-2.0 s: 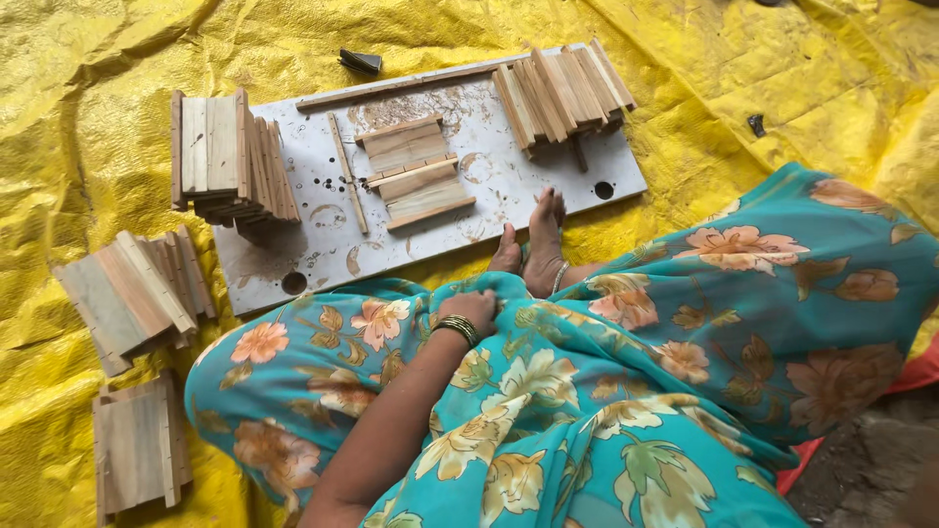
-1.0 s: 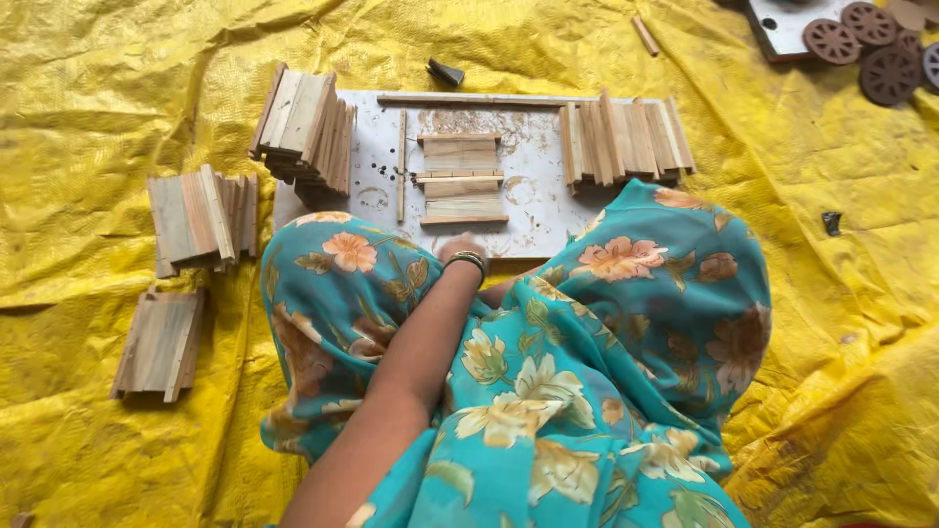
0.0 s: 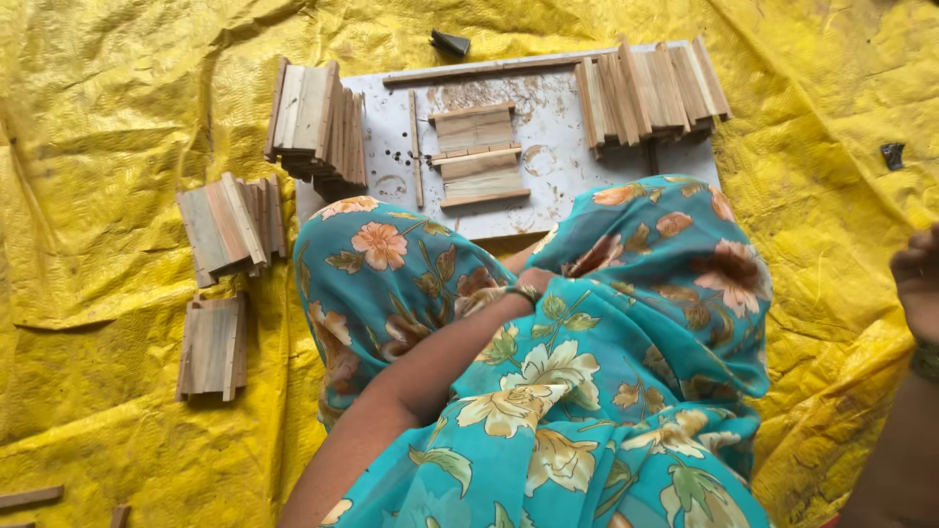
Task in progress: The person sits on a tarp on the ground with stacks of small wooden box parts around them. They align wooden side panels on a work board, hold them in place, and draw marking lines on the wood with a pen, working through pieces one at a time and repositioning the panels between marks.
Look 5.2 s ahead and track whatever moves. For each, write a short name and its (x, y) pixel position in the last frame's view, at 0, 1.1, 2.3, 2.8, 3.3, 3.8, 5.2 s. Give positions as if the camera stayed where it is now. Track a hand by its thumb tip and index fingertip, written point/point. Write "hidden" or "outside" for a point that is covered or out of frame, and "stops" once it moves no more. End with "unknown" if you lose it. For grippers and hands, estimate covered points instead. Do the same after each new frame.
blue-capped ballpoint pen: hidden (553, 161) (561, 165) (555, 177) stops
small wooden side panel with two rails: (481, 177) (481, 177) (485, 193) (487, 201) stops
left hand: (584, 284)/(575, 283) (433, 176)/(433, 150) (529, 217)/(511, 167) (535, 230)/(516, 175) (540, 237)/(523, 174) stops
right hand: outside (525, 144)/(523, 124) (532, 144)/(521, 147) (523, 169)/(524, 162) (529, 173)/(532, 168) stops

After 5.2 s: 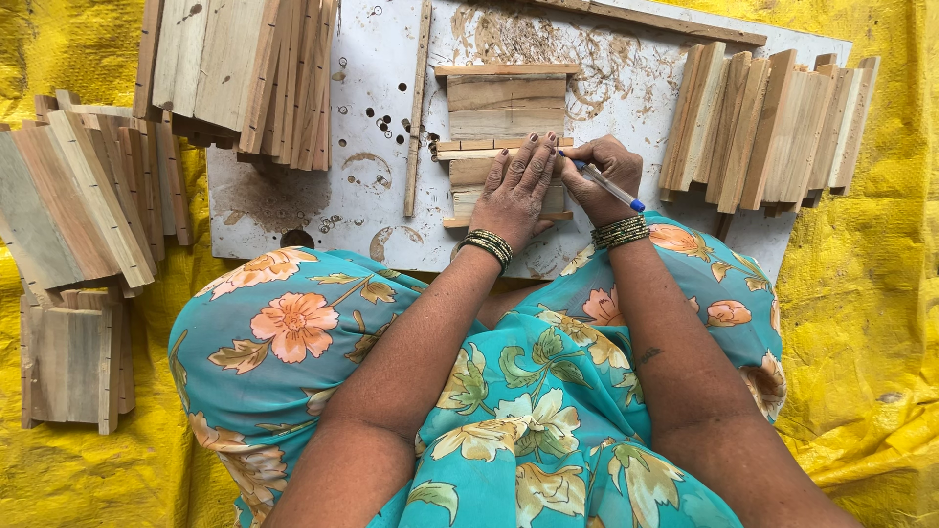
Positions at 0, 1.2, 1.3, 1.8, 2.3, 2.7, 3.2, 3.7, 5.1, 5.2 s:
blue-capped ballpoint pen: (605, 182) (584, 172) (583, 176) (585, 179) (586, 179) (585, 178) (582, 182) (578, 183) (575, 189) (588, 181)
left hand: (548, 233)/(557, 151) (533, 207)/(523, 123) (534, 206)/(524, 124) (542, 207)/(534, 129) stops
right hand: (564, 158)/(570, 153) (544, 133)/(547, 131) (540, 139)/(546, 138) (544, 148)/(549, 144) (547, 146)/(551, 144) (548, 147)/(552, 144) (545, 148)/(551, 147) (544, 149)/(550, 147) (543, 151)/(548, 151) (549, 138)/(553, 137)

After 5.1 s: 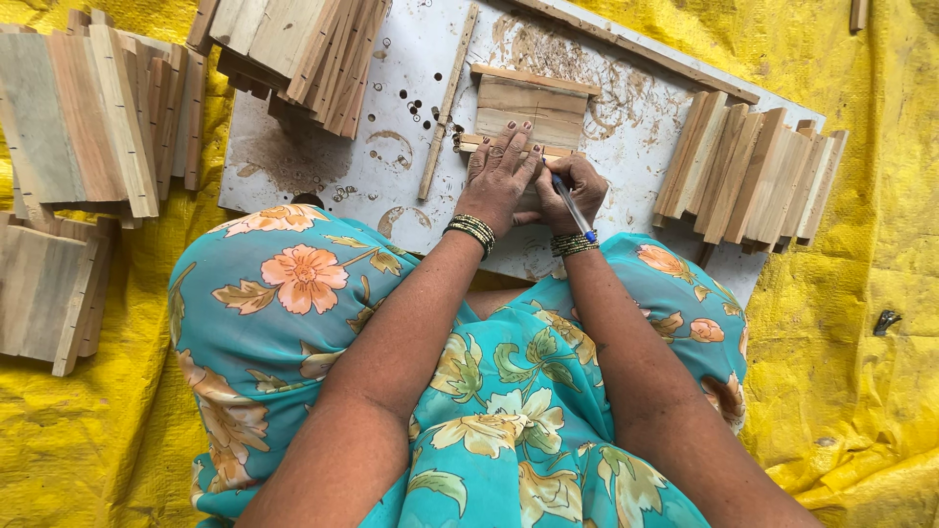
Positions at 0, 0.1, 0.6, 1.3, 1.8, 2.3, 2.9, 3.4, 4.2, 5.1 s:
blue-capped ballpoint pen: (571, 204) (584, 198) (582, 187) (567, 193) (563, 199) (562, 199) (559, 197) (559, 199) (560, 198) (581, 197)
left hand: (533, 223)/(539, 147) (533, 223)/(538, 146) (471, 186)/(474, 129) (505, 188)/(519, 153) (500, 197)/(517, 159) (503, 194)/(518, 161) (504, 195)/(518, 161) (504, 196)/(519, 161) (503, 197)/(519, 160) (487, 175)/(510, 136)
right hand: (546, 165)/(551, 165) (555, 153)/(558, 152) (547, 145)/(554, 137) (534, 159)/(539, 157) (530, 164)/(536, 164) (529, 164)/(537, 163) (531, 163)/(536, 162) (531, 164)/(537, 166) (533, 163)/(538, 163) (545, 158)/(549, 154)

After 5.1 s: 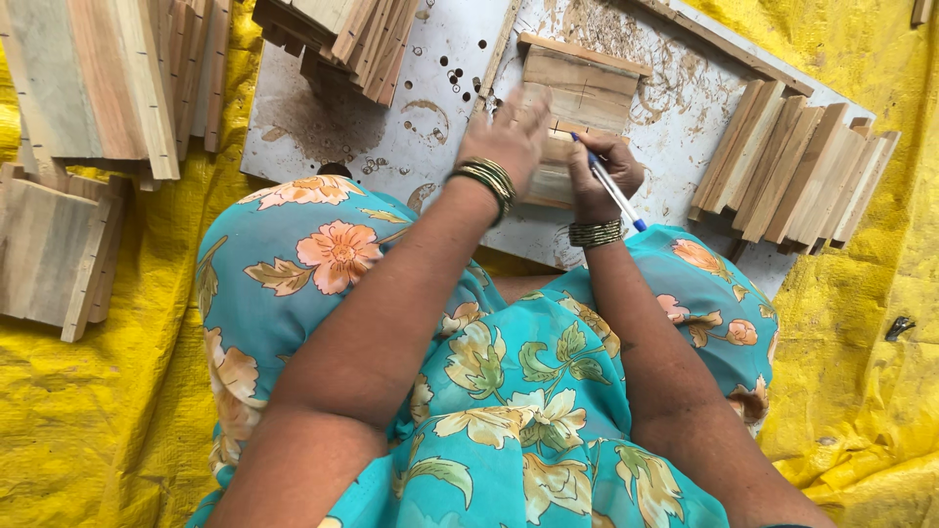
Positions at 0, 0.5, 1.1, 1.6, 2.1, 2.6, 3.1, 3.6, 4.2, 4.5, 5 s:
blue-capped ballpoint pen: (610, 185) (570, 173) (567, 175) (567, 178) (565, 175) (564, 177) (614, 171) (607, 218) (569, 230) (593, 220) (598, 223)
small wooden side panel with two rails: (552, 167) (555, 170) (556, 169) (556, 171) (558, 168) (558, 169) (547, 165) (542, 166) (522, 177) (525, 183) (512, 186)
left hand: (513, 156)/(540, 115) (508, 146)/(521, 113) (508, 184)/(521, 124) (511, 190)/(524, 123) (506, 194)/(524, 124) (505, 199)/(524, 123) (494, 171)/(524, 115) (495, 174)/(484, 157) (479, 143)/(452, 111) (511, 165)/(492, 180) (509, 169)/(472, 151)
right hand: (576, 141)/(581, 137) (536, 132)/(546, 127) (532, 138)/(540, 134) (534, 138)/(540, 137) (532, 134)/(541, 134) (532, 134)/(540, 135) (585, 118)/(588, 111) (589, 191)/(588, 186) (549, 206)/(550, 204) (585, 174)/(592, 154) (573, 184)/(566, 179)

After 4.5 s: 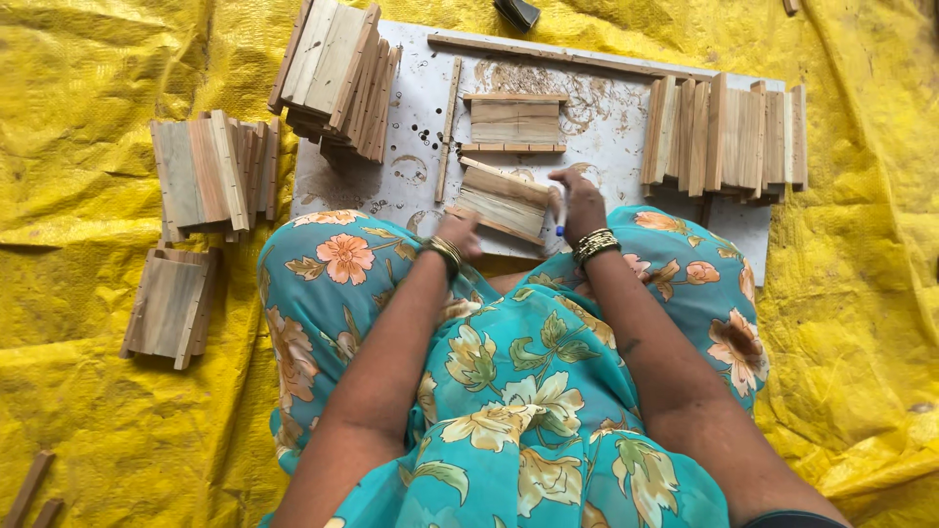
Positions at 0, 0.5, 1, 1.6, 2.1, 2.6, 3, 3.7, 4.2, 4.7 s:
blue-capped ballpoint pen: (562, 213) (566, 213) (631, 188) (584, 199) (577, 195) (572, 193) (572, 191) (571, 187) (583, 175) (576, 174)
small wooden side panel with two rails: (503, 201) (493, 205) (525, 202) (519, 202) (508, 195) (510, 190) stops
left hand: (492, 193)/(483, 212) (490, 195)/(460, 191) (510, 193)/(531, 176) (478, 153)/(490, 141) (466, 177)/(467, 164) (472, 178)/(469, 163) (473, 176)/(470, 159) (473, 177)/(470, 160) (461, 164)/(457, 133) (469, 157)/(466, 134)
right hand: (542, 177)/(543, 161) (535, 187)/(529, 185) (596, 167)/(591, 162) (563, 179)/(566, 172) (559, 176)/(561, 166) (557, 173)/(559, 164) (559, 165)/(560, 160) (558, 166)/(558, 157) (573, 149)/(581, 137) (558, 150)/(569, 136)

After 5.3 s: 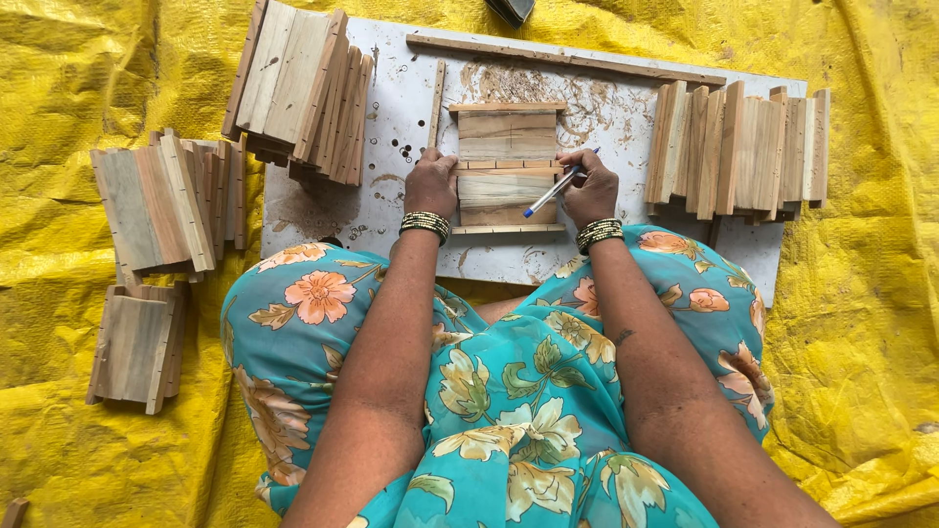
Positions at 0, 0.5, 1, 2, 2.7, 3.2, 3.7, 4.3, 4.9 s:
blue-capped ballpoint pen: (559, 185) (566, 178) (570, 178) (559, 191) (612, 202) (603, 203) stops
left hand: (458, 167)/(462, 146) (459, 166)/(456, 123) (463, 167)/(452, 123) (453, 171)/(453, 152) (540, 211)/(544, 164) (545, 227)/(553, 182) (549, 232)/(555, 185) stops
right hand: (551, 164)/(556, 151) (564, 168)/(576, 146) (562, 161)/(577, 148) (548, 168)/(560, 160) (575, 160)/(566, 159) (563, 182)/(567, 178) stops

